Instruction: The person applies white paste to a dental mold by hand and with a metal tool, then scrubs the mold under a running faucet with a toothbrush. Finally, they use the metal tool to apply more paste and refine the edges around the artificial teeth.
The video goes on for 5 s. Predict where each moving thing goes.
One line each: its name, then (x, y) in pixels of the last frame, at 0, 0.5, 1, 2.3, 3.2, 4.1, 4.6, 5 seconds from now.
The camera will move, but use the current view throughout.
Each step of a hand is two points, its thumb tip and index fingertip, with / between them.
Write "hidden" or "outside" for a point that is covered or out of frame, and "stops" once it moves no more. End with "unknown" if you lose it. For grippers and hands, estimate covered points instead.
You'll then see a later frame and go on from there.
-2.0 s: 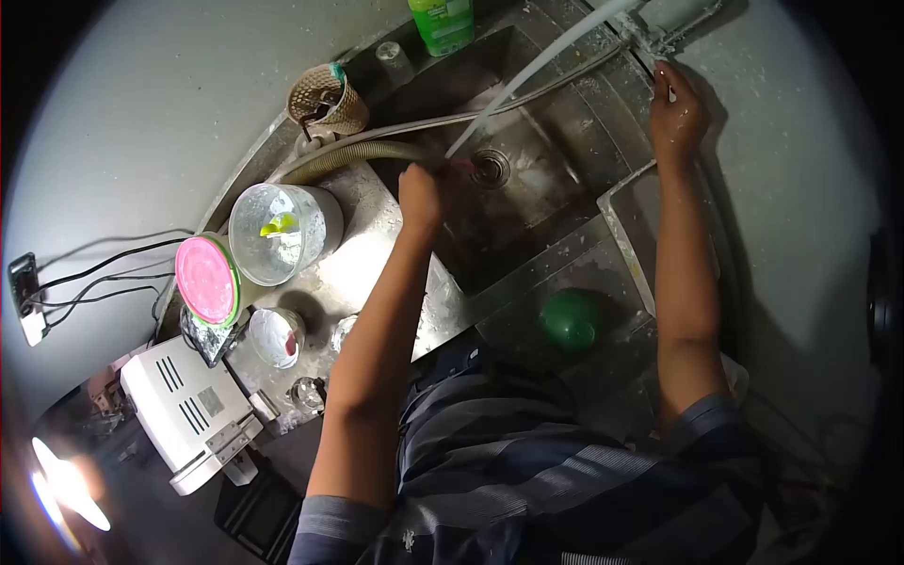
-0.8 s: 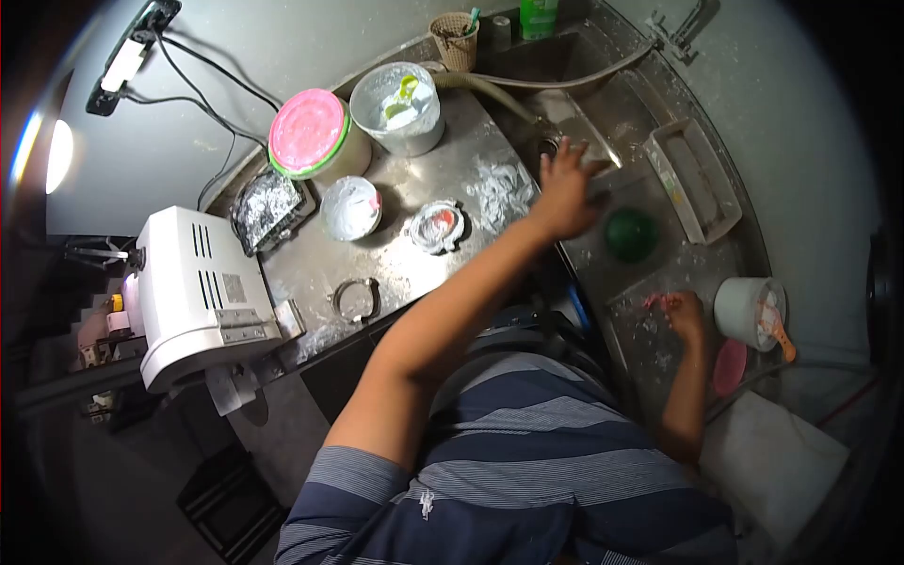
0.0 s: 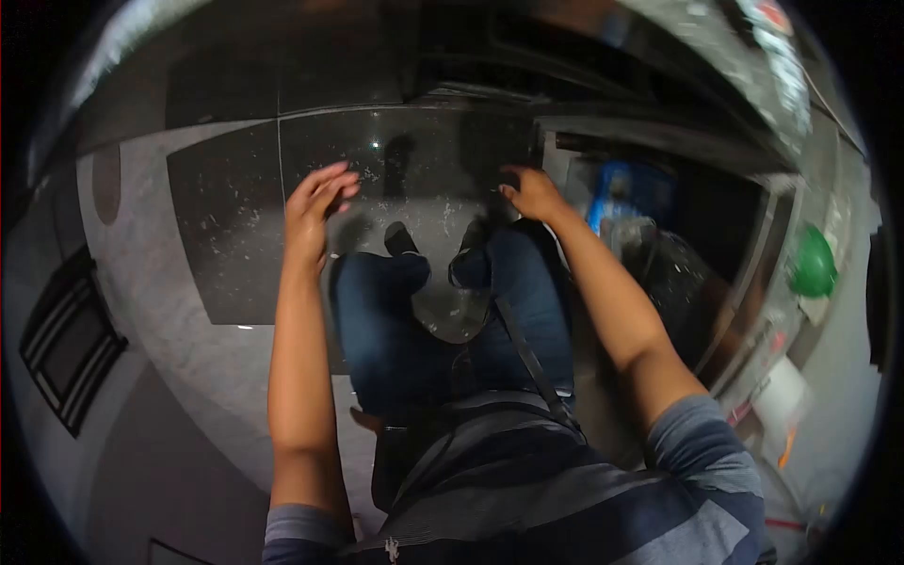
plaster-filled dental flask with teeth: (767, 20) hidden hidden outside hidden hidden hidden hidden
round metal flask base: hidden hidden (515, 111) (723, 2) hidden hidden hidden hidden
left hand: (334, 174)/(341, 163) (398, 130)/(395, 119) (417, 155)/(418, 149) unknown
right hand: (504, 183)/(506, 162) (517, 65)/(525, 50) (528, 108)/(521, 115) unknown

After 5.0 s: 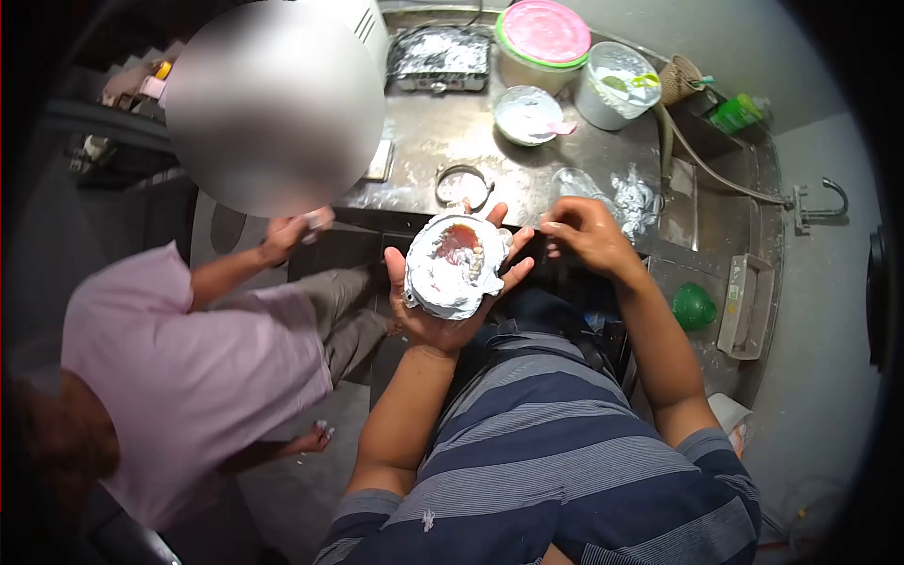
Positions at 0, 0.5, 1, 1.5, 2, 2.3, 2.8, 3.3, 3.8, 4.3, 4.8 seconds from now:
plaster-filled dental flask with teeth: (455, 263) (609, 131) (672, 161) (667, 155) (660, 147) (658, 144) (650, 136) (659, 142) (669, 148) (661, 146) (654, 152)
round metal flask base: hidden hidden hidden (643, 157) (638, 150) (638, 148) (630, 142) (634, 144) (639, 145) (632, 143) (627, 150)
thin metal spatula tool: (538, 230) (754, 175) (765, 138) (749, 133) (751, 153) (743, 151) (743, 165) (647, 168) (757, 104) (748, 137) (746, 146)
left hand: (382, 246)/(481, 203) (558, 106)/(611, 95) (641, 110)/(694, 140) (639, 104)/(686, 138) (631, 99)/(676, 130) (630, 97)/(674, 127) (614, 92)/(665, 117) unknown
right hand: (542, 226)/(548, 230) (731, 179)/(724, 169) (732, 144)/(729, 134) (720, 142)/(717, 127) (709, 155)/(708, 138) (704, 154)/(703, 133) (712, 165)/(706, 149) (661, 210)/(660, 193) (735, 116)/(725, 107) (720, 145)/(711, 132) (729, 168)/(706, 142)

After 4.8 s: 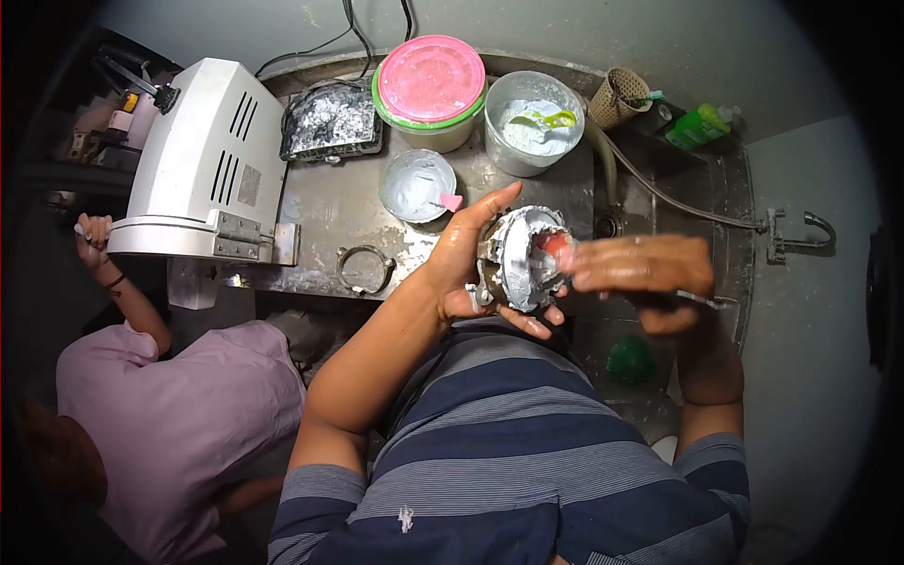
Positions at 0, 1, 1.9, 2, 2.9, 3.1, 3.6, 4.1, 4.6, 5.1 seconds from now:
plaster-filled dental flask with teeth: (530, 257) (523, 255) (448, 171) (445, 177) (455, 181) (487, 221) (515, 274) (533, 241) (547, 218) (526, 177)
round metal flask base: (489, 263) (483, 262) hidden hidden (433, 234) (460, 262) (464, 282) (480, 252) (508, 227) hidden
thin metal spatula tool: (643, 285) (607, 257) (625, 287) (655, 280) (569, 198) (569, 230) (565, 302) (558, 362) (614, 303) (663, 242)
left hand: (505, 181)/(567, 237) (498, 181)/(567, 234) (367, 155)/(482, 115) (358, 173)/(469, 113) (378, 151)/(456, 132) (437, 157)/(524, 181) (481, 192)/(547, 232) (510, 178)/(577, 228) (514, 150)/(585, 188) (444, 137)/(532, 123)
right hand: (626, 291)/(578, 273) (628, 273)/(575, 244) (616, 289)/(595, 261) (638, 246)/(608, 209) (533, 241)/(530, 137) (518, 224)/(484, 141) (543, 245)/(496, 180) (560, 328)/(515, 276) (587, 249)/(595, 168) (592, 288)/(584, 220)

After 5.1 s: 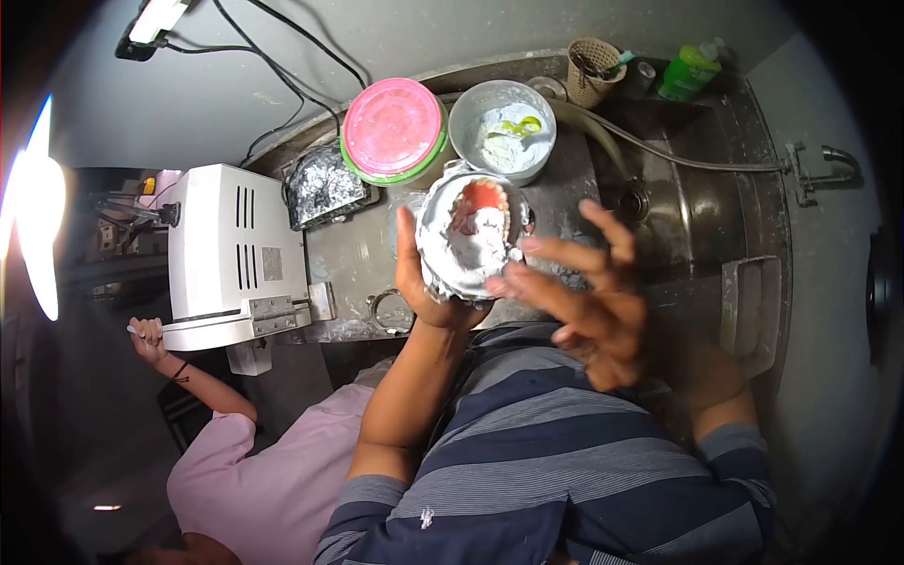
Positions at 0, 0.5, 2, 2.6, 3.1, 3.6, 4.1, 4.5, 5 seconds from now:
plaster-filled dental flask with teeth: (472, 230) (439, 250) (423, 304) (378, 284) (379, 291) (383, 278) (381, 286) (386, 287) (393, 288)
thin metal spatula tool: (620, 272) (660, 191) (520, 308) (537, 290) (526, 321) (520, 305) (511, 335) (491, 321) (492, 328)
left hand: (386, 216)/(458, 176) (376, 300)/(400, 187) (347, 325)/(399, 243) (355, 385)/(346, 225) (396, 380)/(329, 240) (345, 339)/(363, 207) (407, 360)/(333, 237) (440, 366)/(305, 262) (405, 371)/(322, 245)
right hand: (553, 333)/(515, 279) (671, 168)/(622, 178) (491, 319)/(489, 301) (524, 290)/(500, 283) (517, 310)/(480, 312) (512, 271)/(467, 255) (498, 312)/(436, 283) (511, 299)/(427, 270) (480, 316)/(416, 301)

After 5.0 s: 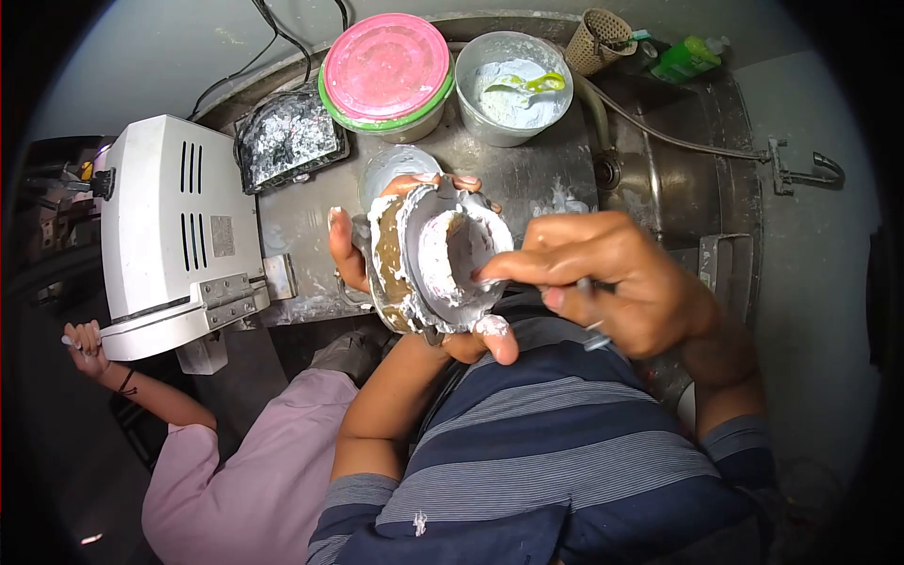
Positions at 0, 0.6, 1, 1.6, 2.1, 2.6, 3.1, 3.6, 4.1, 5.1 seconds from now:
plaster-filled dental flask with teeth: (449, 254) (423, 251) (415, 260) (423, 270) (429, 303) (424, 303) (383, 245) (400, 218) (471, 270) (450, 261)
thin metal spatula tool: (589, 304) (617, 261) (591, 291) (592, 295) (586, 301) (599, 304) (553, 363) (579, 313) (553, 289) (571, 344)
left hand: (482, 369)/(322, 197) (363, 403)/(332, 176) (354, 406)/(325, 180) (312, 345)/(336, 207) (271, 298)/(388, 234) (266, 312)/(375, 241) (280, 344)/(314, 188) (279, 242)/(362, 130) (342, 202)/(530, 179) (398, 393)/(371, 177)
right hand: (561, 290)/(488, 272) (565, 280)/(568, 249) (559, 298)/(549, 274) (561, 309)/(554, 292) (551, 305)/(535, 291) (555, 307)/(535, 293) (549, 372)/(525, 369) (601, 352)/(586, 326) (545, 383)/(473, 308) (570, 396)/(499, 301)

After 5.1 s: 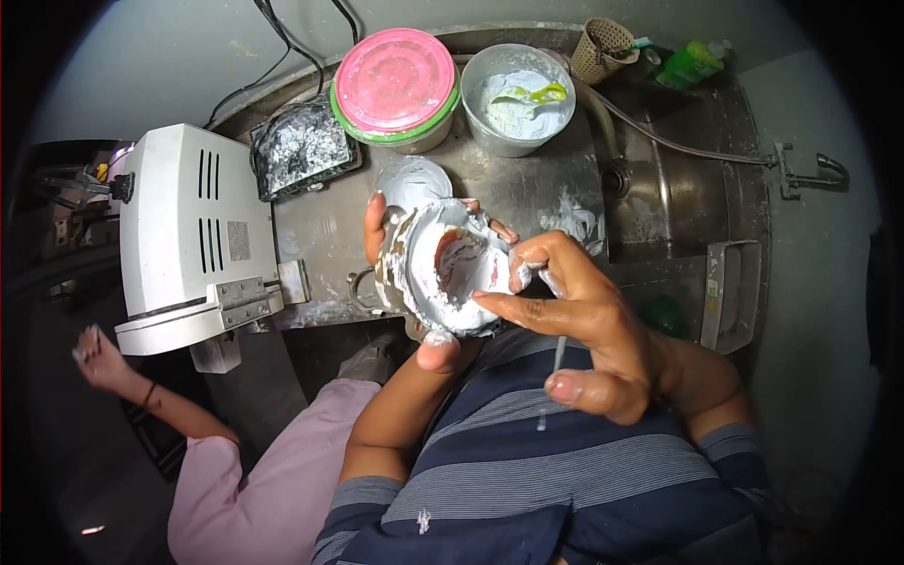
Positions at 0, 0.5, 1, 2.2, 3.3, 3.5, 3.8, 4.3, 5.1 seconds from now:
plaster-filled dental flask with teeth: (449, 267) (455, 287) (444, 281) (525, 177) (650, 139) (655, 133) (645, 133) (644, 148) (520, 231)
thin metal spatula tool: (561, 346) (575, 312) (600, 330) hidden hidden hidden hidden hidden hidden
teal toothbrush: (637, 44) (637, 44) (637, 44) (653, 47) (805, 191) (809, 195) (802, 195) (749, 177) (614, 214)
left hand: (397, 387)/(378, 188) (419, 352)/(351, 247) (432, 392)/(342, 242) (450, 145)/(545, 112) (618, 103)/(625, 99) (624, 92)/(630, 93) (605, 86)/(633, 97) (589, 84)/(641, 109) (447, 179)/(542, 161)
right hand: (559, 396)/(494, 305) (569, 348)/(515, 281) (598, 346)/(519, 295) (647, 57)/(663, 53) (798, 177)/(806, 185) (800, 180)/(805, 188) (793, 184)/(796, 188) (751, 143)/(741, 144) (573, 232)/(565, 228)

